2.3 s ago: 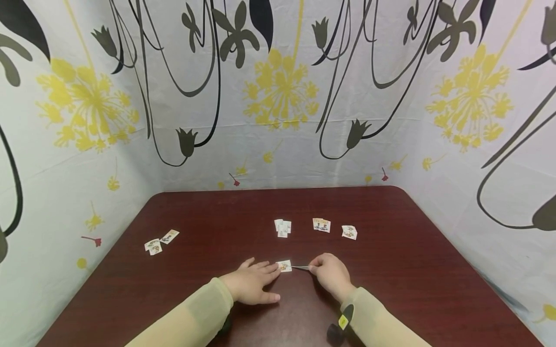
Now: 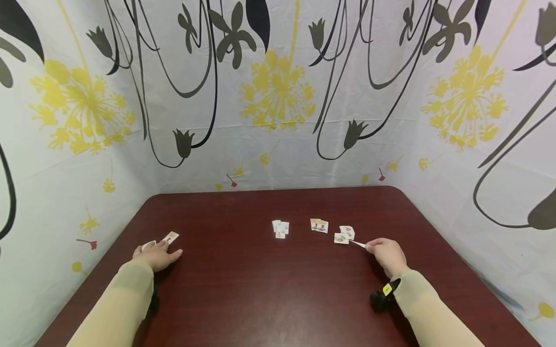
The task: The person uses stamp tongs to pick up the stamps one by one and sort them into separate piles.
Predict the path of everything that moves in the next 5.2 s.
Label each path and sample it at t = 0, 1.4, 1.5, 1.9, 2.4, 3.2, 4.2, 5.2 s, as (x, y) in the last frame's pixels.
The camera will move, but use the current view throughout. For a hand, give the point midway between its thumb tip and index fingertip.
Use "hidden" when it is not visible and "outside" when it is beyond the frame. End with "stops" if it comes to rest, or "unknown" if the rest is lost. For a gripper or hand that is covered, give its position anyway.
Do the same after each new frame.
metal stamp tongs: (360, 244) (375, 245) (375, 246) (362, 248) (345, 252) (322, 258) (307, 263) (303, 267)
white stamp with reddish picture: (341, 238) (356, 236) stops
orange-topped stamp with dark figure: (169, 238) (208, 250) (214, 252) (231, 257) (245, 260) (264, 263) (279, 264) (282, 265)
left hand: (180, 248) (213, 265) (218, 268) (234, 274) (247, 276) (266, 280) (281, 280) (283, 283)
right hand: (372, 249) (390, 250) (389, 251) (376, 252) (357, 255) (336, 260) (320, 266) (315, 268)

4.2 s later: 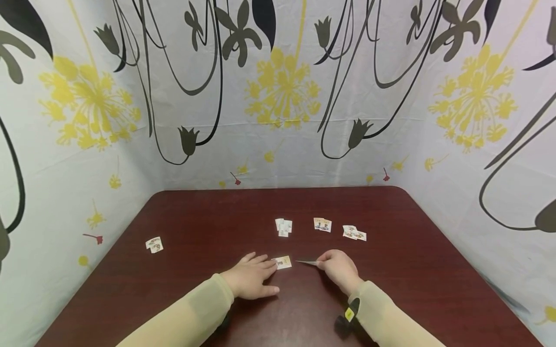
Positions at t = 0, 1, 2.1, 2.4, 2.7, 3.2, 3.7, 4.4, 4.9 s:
right hand: (323, 265) (318, 267) (317, 268) stops

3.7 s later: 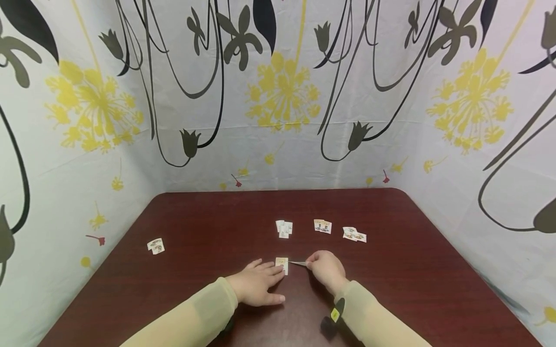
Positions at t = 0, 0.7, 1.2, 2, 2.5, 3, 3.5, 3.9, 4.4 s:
metal stamp tongs: (301, 263) (302, 267) (303, 265) (308, 261) (313, 258) (323, 250) (332, 238) stops
orange-topped stamp with dark figure: (283, 266) (283, 266) (286, 263) (291, 258) (297, 254) (308, 246) (318, 233) (320, 228) (320, 228)
right hand: (312, 265) (314, 268) (314, 267) (319, 263) (325, 260) (335, 253) (345, 241) (347, 236) (348, 237)

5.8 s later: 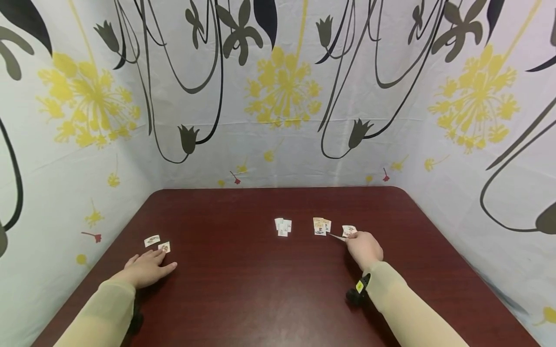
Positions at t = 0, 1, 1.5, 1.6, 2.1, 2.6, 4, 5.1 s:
metal stamp tongs: (339, 237) (328, 243) (325, 247) (324, 247) (321, 250) (316, 255) (308, 261) (305, 264)
white stamp with reddish picture: (164, 248) (200, 250) (224, 254) (227, 255) (246, 258) (262, 262) hidden (286, 265)
left hand: (176, 258) (209, 266) (230, 271) (233, 271) (251, 275) (267, 278) unknown
right hand: (352, 240) (341, 246) (338, 249) (337, 249) (333, 253) (329, 257) (320, 263) (318, 266)

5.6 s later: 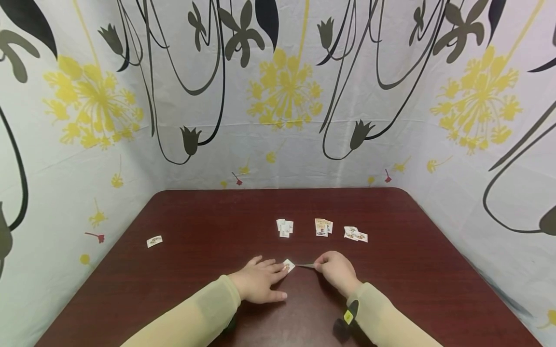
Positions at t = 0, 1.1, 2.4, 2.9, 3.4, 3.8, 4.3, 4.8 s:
metal stamp tongs: (308, 265) (305, 264) (307, 265) (307, 266) (307, 266) (310, 263) (317, 261) (330, 257)
white stamp with reddish picture: hidden (287, 266) (288, 266) (288, 266) (289, 266) (292, 263) (299, 260) (310, 256)
right hand: (320, 267) (319, 265) (319, 268) (318, 268) (319, 268) (323, 266) (331, 264) (342, 261)

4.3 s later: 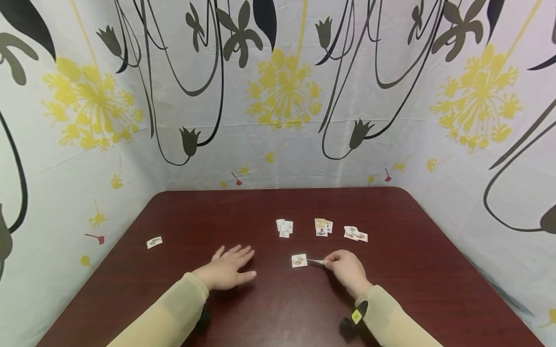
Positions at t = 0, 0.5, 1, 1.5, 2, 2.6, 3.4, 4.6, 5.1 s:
metal stamp tongs: (317, 261) (329, 257) (340, 254) (351, 250) (361, 246) (370, 244) (373, 246) (332, 251) (315, 254)
white stamp with reddish picture: (299, 260) (310, 256) (320, 252) (333, 247) (342, 242) (351, 238) stops
white stamp with dark picture: (154, 242) (154, 242) (154, 242) (154, 242) (155, 242) (164, 243) (180, 245) (238, 255) (250, 258)
left hand: (260, 263) (228, 251) (197, 246) (174, 245) (170, 246) (178, 248) (192, 253) (247, 269) unknown
right hand: (331, 264) (342, 261) (352, 258) (364, 254) (373, 250) (383, 248) (386, 249) (346, 255) (328, 257)

